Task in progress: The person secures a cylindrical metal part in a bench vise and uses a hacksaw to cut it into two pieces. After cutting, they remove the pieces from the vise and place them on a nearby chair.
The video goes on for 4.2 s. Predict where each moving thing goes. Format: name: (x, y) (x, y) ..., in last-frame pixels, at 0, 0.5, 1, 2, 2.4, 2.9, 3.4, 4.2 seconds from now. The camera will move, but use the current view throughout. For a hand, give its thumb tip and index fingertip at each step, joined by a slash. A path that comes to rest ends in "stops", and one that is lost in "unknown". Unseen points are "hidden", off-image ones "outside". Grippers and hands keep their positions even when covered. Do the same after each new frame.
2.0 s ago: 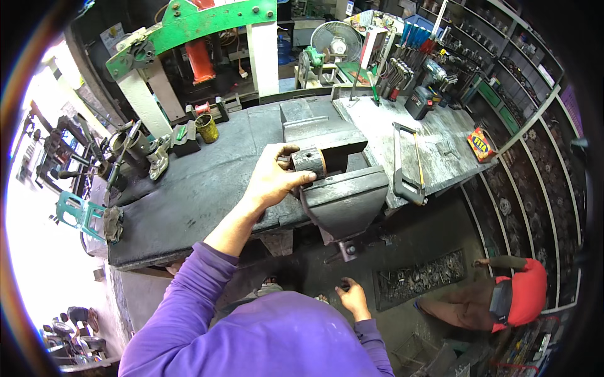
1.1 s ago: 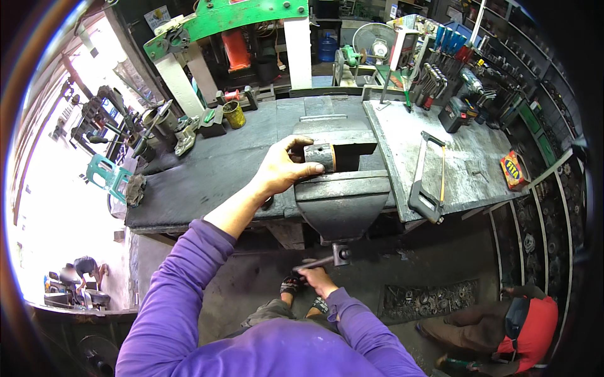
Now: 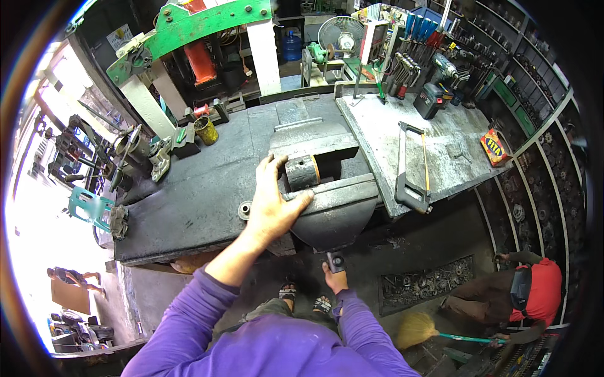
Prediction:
hacksaw with black handle: (413, 171) (413, 171) (413, 171) (422, 176) (450, 187) (378, 209) (353, 203) (364, 235)
metal vise handle bar: (335, 266) (325, 266) (305, 271) (319, 270) stops
left hand: (305, 193)/(282, 154) (305, 194)/(283, 157) (306, 194)/(285, 155) (290, 185)/(262, 162) (300, 186)/(273, 161) (296, 115)/(276, 90) (325, 82)/(318, 78) (342, 110)/(336, 103)
right hand: (321, 263)/(326, 259) (306, 263)/(308, 264) (274, 275)/(270, 273) (400, 214)/(404, 205) (443, 229)/(446, 227) (383, 278)/(392, 271) (352, 286)/(364, 287) (356, 324)/(362, 316)

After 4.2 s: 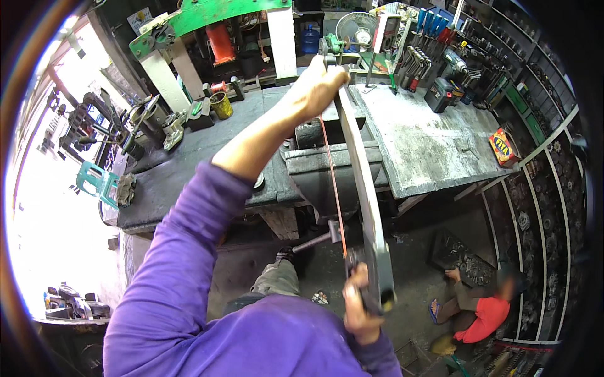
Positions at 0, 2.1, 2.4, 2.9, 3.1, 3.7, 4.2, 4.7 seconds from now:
hacksaw with black handle: (355, 179) (340, 132) (337, 121) (347, 142) (335, 97) (334, 109) (332, 100) (331, 91)
left hand: (342, 78)/(339, 76) (318, 42)/(318, 43) (316, 38)/(317, 41) (321, 61)/(320, 65) (316, 21)/(315, 27) (314, 29)/(316, 30) (311, 19)/(317, 20) (313, 24)/(317, 26)
right hand: (345, 288)/(353, 279) (338, 219)/(346, 219) (339, 207)/(350, 203) (341, 254)/(351, 244) (333, 182)/(340, 182) (337, 204)/(343, 203) (330, 186)/(338, 186) (332, 180)/(339, 178)

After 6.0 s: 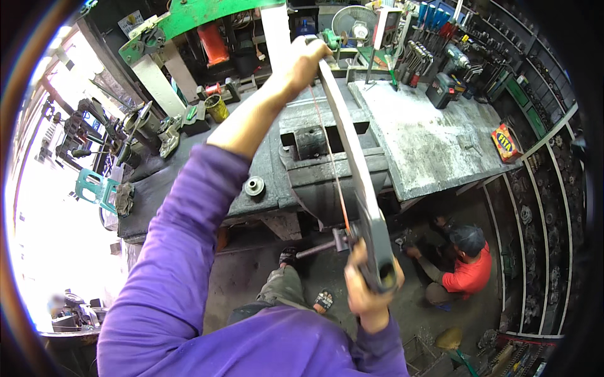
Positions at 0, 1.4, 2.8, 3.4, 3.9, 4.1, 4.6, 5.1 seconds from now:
hacksaw with black handle: (350, 160) (332, 112) (363, 174) (356, 172) (355, 163) (349, 133) (356, 144) (354, 164)
left hand: (324, 49)/(326, 51) (314, 31)/(314, 36) (331, 68)/(331, 69) (329, 74)/(329, 81) (324, 60)/(325, 68) (320, 45)/(320, 51) (326, 56)/(324, 58) (321, 63)/(322, 68)
right hand: (351, 263)/(358, 259) (339, 207)/(348, 203) (358, 288)/(364, 272) (360, 295)/(368, 280) (357, 276)/(364, 261) (353, 232)/(355, 217) (355, 249)/(359, 236) (353, 264)/(358, 251)

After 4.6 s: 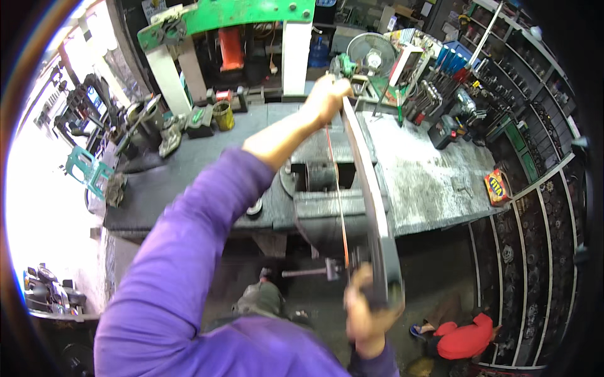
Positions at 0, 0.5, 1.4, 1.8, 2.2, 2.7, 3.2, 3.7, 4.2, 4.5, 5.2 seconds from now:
hacksaw with black handle: (363, 184) (358, 203) (347, 181) (356, 193) (412, 104) (444, 163) (414, 187) (416, 191) stops
metal vise handle bar: (309, 272) (309, 272) (309, 272) (309, 272) (309, 272) (309, 272) (309, 272) (309, 272) (308, 274) (303, 276) (399, 260)
left hand: (348, 90)/(344, 91) (341, 96)/(340, 100) (335, 78)/(331, 75) (294, 197)/(282, 172) (315, 206)/(298, 178) (309, 201)/(289, 195) (293, 196)/(284, 198) (294, 197)/(292, 196) (325, 184)/(289, 161) (325, 182)/(315, 160) (313, 186)/(305, 156)
right hand: (351, 284)/(357, 273) (349, 298)/(355, 287) (340, 284)/(348, 277) (350, 282)/(363, 272) (495, 85)/(460, 71) (461, 210)/(460, 192) (423, 236)/(424, 222) (355, 278)/(353, 267) (290, 279)/(293, 268) (277, 275)/(276, 275) (404, 263)/(410, 249)

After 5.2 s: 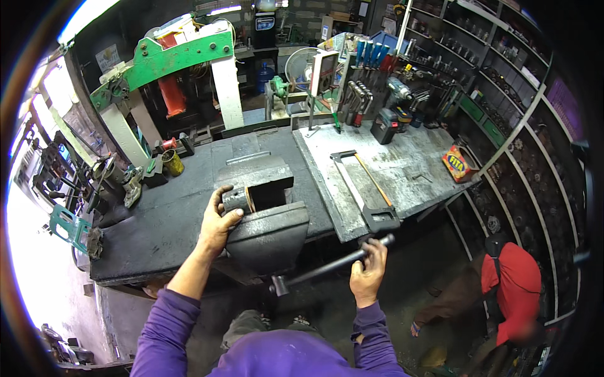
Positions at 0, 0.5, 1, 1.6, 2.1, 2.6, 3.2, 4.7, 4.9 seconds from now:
metal vise handle bar: (332, 265) (194, 309) (243, 301) (243, 301) (243, 301) (243, 301) (255, 300) (288, 291) (268, 289)
left hand: (239, 212)/(231, 186) (247, 214)/(242, 184) (241, 190)/(247, 183) (242, 197)/(242, 181) (238, 194)/(242, 183) (246, 207)/(242, 183) (247, 201)/(244, 184) (250, 204)/(247, 185) (251, 204)/(248, 185)
right hand: (356, 266)/(358, 251) (223, 325)/(216, 314) (346, 351)/(347, 351) (328, 324)/(329, 323) (319, 337)/(321, 337) (307, 328)/(310, 328) (291, 305)/(300, 297) (300, 302)/(318, 288) (270, 292)/(281, 288)

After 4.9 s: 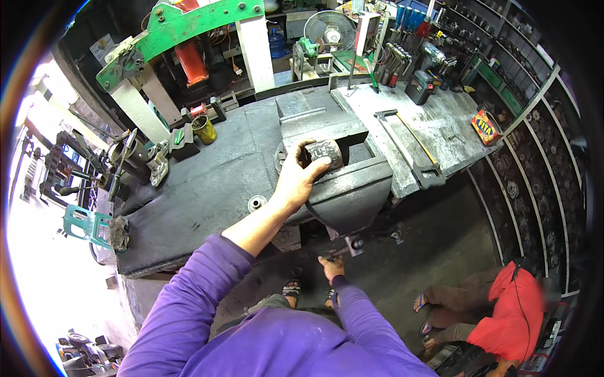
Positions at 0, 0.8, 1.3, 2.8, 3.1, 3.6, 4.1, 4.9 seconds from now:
hacksaw with black handle: (411, 150) (411, 150) (411, 150) (355, 157) (350, 162) (341, 135) (336, 127) (357, 190)
metal vise handle bar: (340, 252) (312, 260) (328, 259) stops
left hand: (328, 161)/(316, 142) (330, 164)/(317, 143) (323, 163)/(312, 142) (329, 54)/(307, 36) (321, 64)/(324, 58) (315, 41)/(312, 47) (310, 31)/(311, 32) (333, 89)/(332, 83)
right hand: (319, 256)/(329, 251) (288, 269)/(285, 268) (385, 257)/(397, 245) (384, 243)/(391, 241) (375, 252)/(384, 250) (366, 218)/(376, 221) (362, 215)/(373, 216) (380, 288)/(388, 280)

